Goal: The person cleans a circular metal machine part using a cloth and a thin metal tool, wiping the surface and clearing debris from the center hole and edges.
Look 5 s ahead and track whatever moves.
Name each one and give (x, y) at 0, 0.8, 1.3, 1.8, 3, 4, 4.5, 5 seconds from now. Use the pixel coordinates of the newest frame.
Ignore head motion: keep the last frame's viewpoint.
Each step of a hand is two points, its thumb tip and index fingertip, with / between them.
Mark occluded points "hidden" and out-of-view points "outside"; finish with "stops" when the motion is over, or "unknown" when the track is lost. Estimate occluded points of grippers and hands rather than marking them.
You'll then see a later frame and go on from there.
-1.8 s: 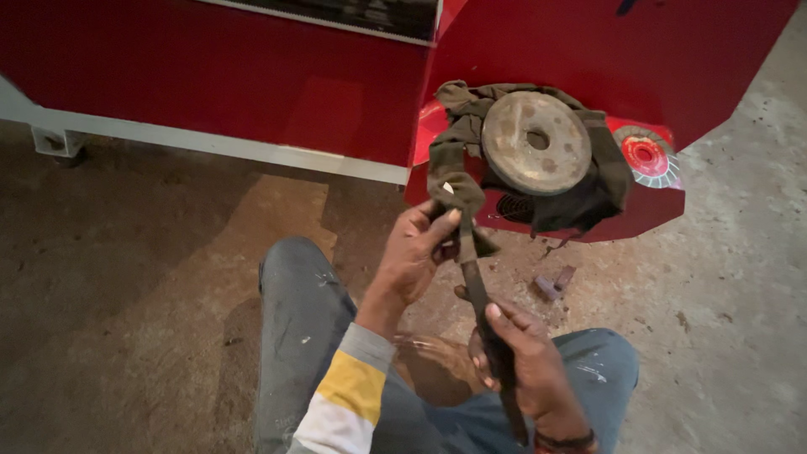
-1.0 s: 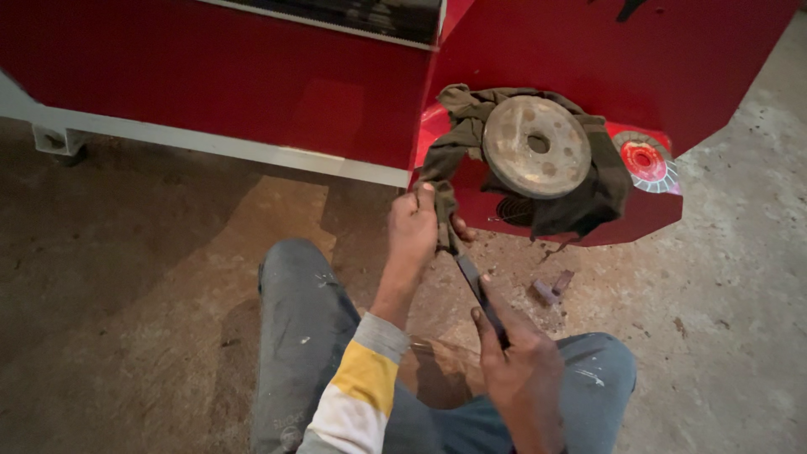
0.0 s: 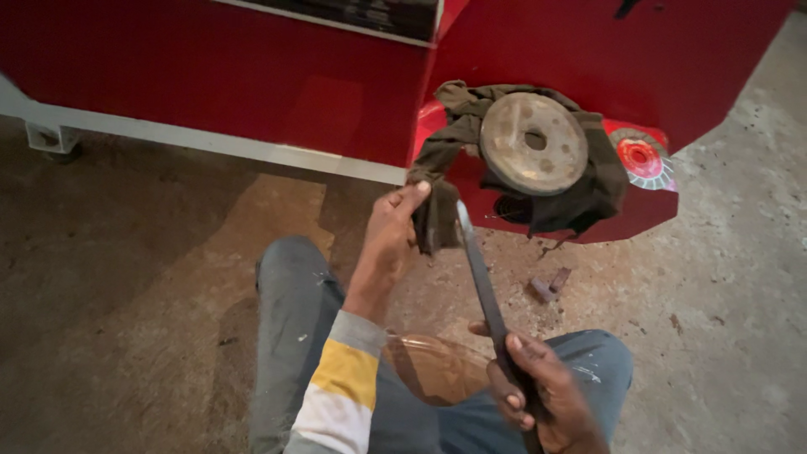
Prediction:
long flat metal blade tool: (494, 322) (491, 317) (476, 309) (482, 308) (480, 283) (482, 277) (484, 280) (497, 290)
left hand: (423, 188)/(439, 195) (467, 222)/(476, 216) (440, 192)/(453, 215) (420, 197)/(427, 192) (446, 210)/(465, 202) (442, 208)/(452, 206) (443, 207)/(453, 204) (412, 181)/(430, 190)
right hand: (517, 335)/(475, 332) (503, 321)/(472, 306) (482, 326)/(466, 309) (499, 323)/(469, 324) (497, 288)/(472, 304) (506, 295)/(477, 306) (506, 301)/(482, 310) (520, 312)/(500, 317)

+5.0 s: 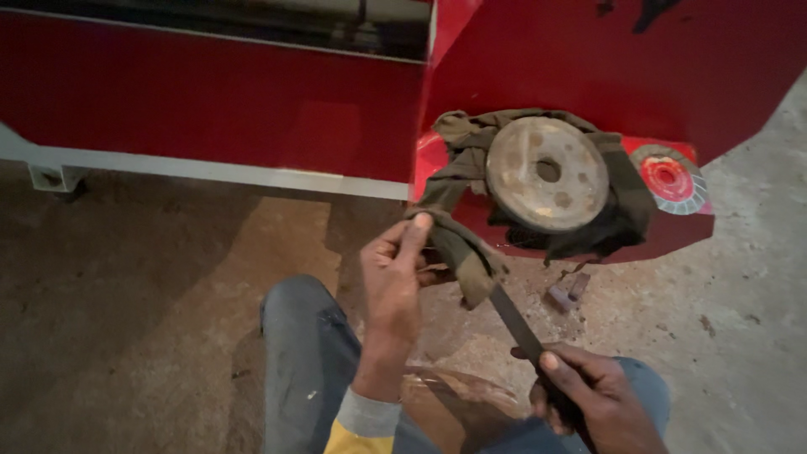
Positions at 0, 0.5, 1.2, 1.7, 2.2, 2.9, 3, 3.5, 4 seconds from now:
long flat metal blade tool: (523, 335) (643, 275) (627, 203) (626, 194) (631, 190) (650, 200) (648, 192) (631, 187) (638, 211)
left hand: (420, 222)/(441, 229) (416, 211)/(407, 205) (604, 257)/(597, 177) (579, 213)/(590, 163) (591, 198)/(598, 163) (594, 224)/(609, 179) (604, 209)/(615, 168) (586, 203)/(602, 168) (593, 209)/(607, 176)
right hand: (549, 353)/(527, 356) (674, 299)/(655, 264) (672, 237)/(646, 208) (671, 227)/(639, 188) (692, 224)/(642, 183) (721, 248)/(668, 198) (723, 237)/(658, 179) (706, 218)/(652, 174) (712, 250)/(650, 196)

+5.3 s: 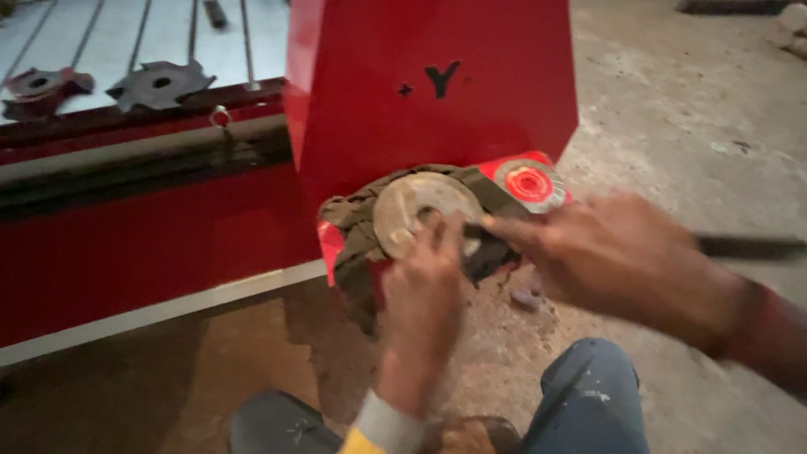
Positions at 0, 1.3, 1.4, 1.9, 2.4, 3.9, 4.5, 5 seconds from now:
long flat metal blade tool: (479, 230) (476, 216) (473, 214) (501, 242) (509, 238) (498, 230) (483, 220) (478, 214)
left hand: (451, 243)/(453, 213) (446, 240)/(450, 200) (447, 236)/(451, 202) (457, 259)/(462, 220) (485, 261)/(467, 224) (466, 252)/(459, 219) (452, 240)/(453, 197) (449, 241)/(446, 208)
right hand: (535, 247)/(482, 212) (528, 239)/(493, 201) (532, 235)/(485, 201) (568, 256)/(509, 230) (577, 258)/(525, 233) (574, 262)/(508, 214) (548, 235)/(488, 202) (540, 235)/(508, 193)

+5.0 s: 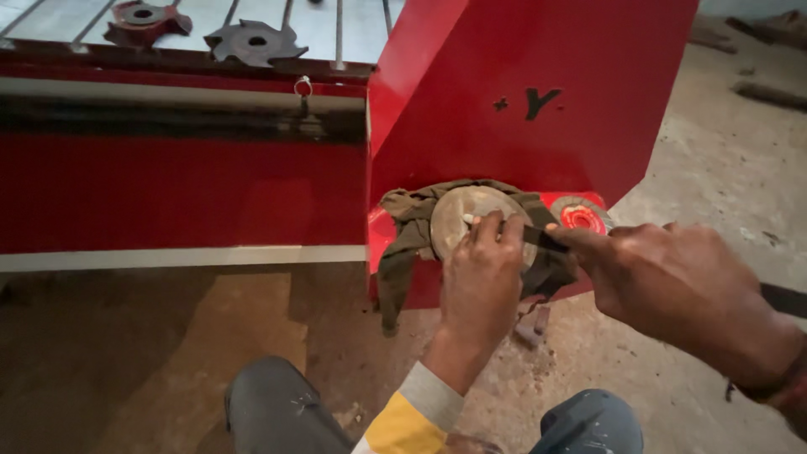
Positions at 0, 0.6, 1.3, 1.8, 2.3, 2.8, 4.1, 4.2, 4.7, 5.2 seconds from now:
long flat metal blade tool: (545, 238) (556, 262) (536, 243) (557, 256) (567, 249) (586, 269) (571, 271) (571, 272) (588, 277) (587, 278)
left hand: (511, 256)/(517, 225) (519, 269)/(522, 234) (501, 249)/(506, 224) (523, 263)/(520, 242) (526, 261)/(534, 226) (537, 267)/(540, 238) (566, 281)/(543, 249) (565, 279)/(540, 254) (549, 278)/(542, 241) (544, 279)/(541, 244)
right hand: (600, 272)/(575, 226) (621, 304)/(582, 264) (603, 273)/(563, 238) (618, 293)/(568, 246) (631, 286)/(586, 244) (605, 302)/(594, 260) (608, 305)/(585, 273) (610, 307)/(587, 276) (615, 280)/(597, 269) (617, 284)/(599, 269)

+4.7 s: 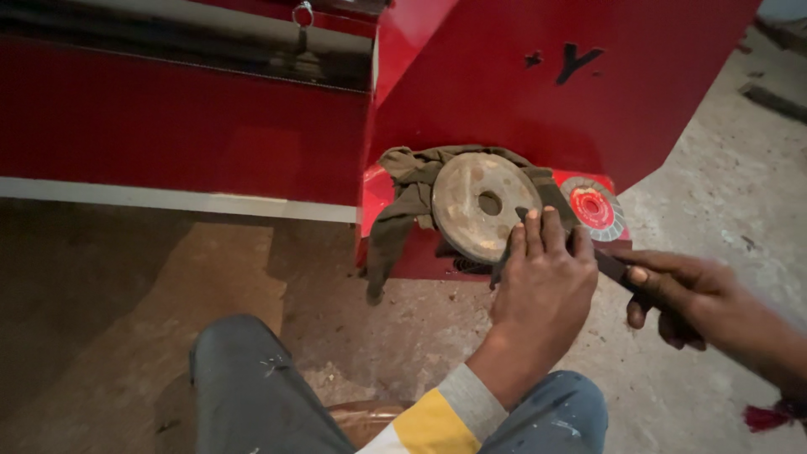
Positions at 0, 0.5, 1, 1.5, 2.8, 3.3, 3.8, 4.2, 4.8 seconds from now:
long flat metal blade tool: (612, 267) (611, 268) (597, 258) (598, 255) (600, 236) (599, 249) (606, 245) (608, 241) (598, 216)
left hand: (574, 264)/(571, 223) (568, 264)/(570, 226) (598, 263)/(569, 227) (596, 262)/(559, 231) (595, 248)/(572, 221) (591, 251)/(569, 222) (584, 247)/(574, 217) (576, 237)/(568, 204) (582, 223)/(565, 198)
right hand: (637, 273)/(615, 259) (637, 277)/(618, 260) (622, 287)/(605, 257) (622, 280)/(600, 259) (625, 259)/(607, 232) (617, 271)/(598, 242) (619, 269)/(596, 240) (614, 261)/(593, 231) (620, 241)/(601, 219)

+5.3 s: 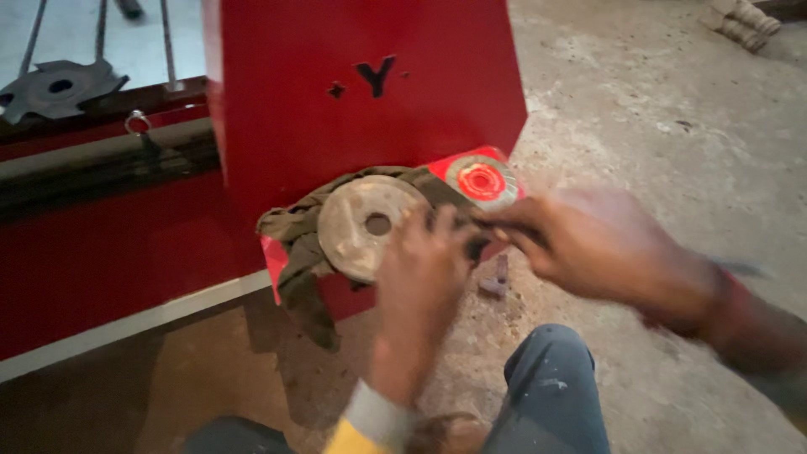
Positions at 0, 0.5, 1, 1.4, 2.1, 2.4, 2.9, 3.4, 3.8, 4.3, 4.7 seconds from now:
long flat metal blade tool: (482, 221) (499, 230) (501, 216) (488, 212) (478, 217) (468, 206) (468, 196) (486, 199) (483, 202) (504, 210) (492, 198)
left hand: (468, 234)/(447, 212) (486, 241)/(470, 218) (480, 232)/(457, 207) (466, 226)/(443, 204) (472, 227)/(440, 210) (458, 218)/(431, 203) (460, 214)/(435, 196) (464, 217)/(440, 198) (471, 215)/(442, 196) (489, 217)/(457, 202) (475, 220)/(458, 204)
right hand: (505, 240)/(483, 218) (522, 243)/(497, 221) (522, 237)/(496, 211) (511, 236)/(495, 215) (503, 237)/(489, 211) (490, 223)/(479, 201) (497, 218)/(484, 195) (516, 219)/(502, 200) (523, 218)/(505, 199) (521, 229)/(498, 205) (527, 215)/(506, 196)

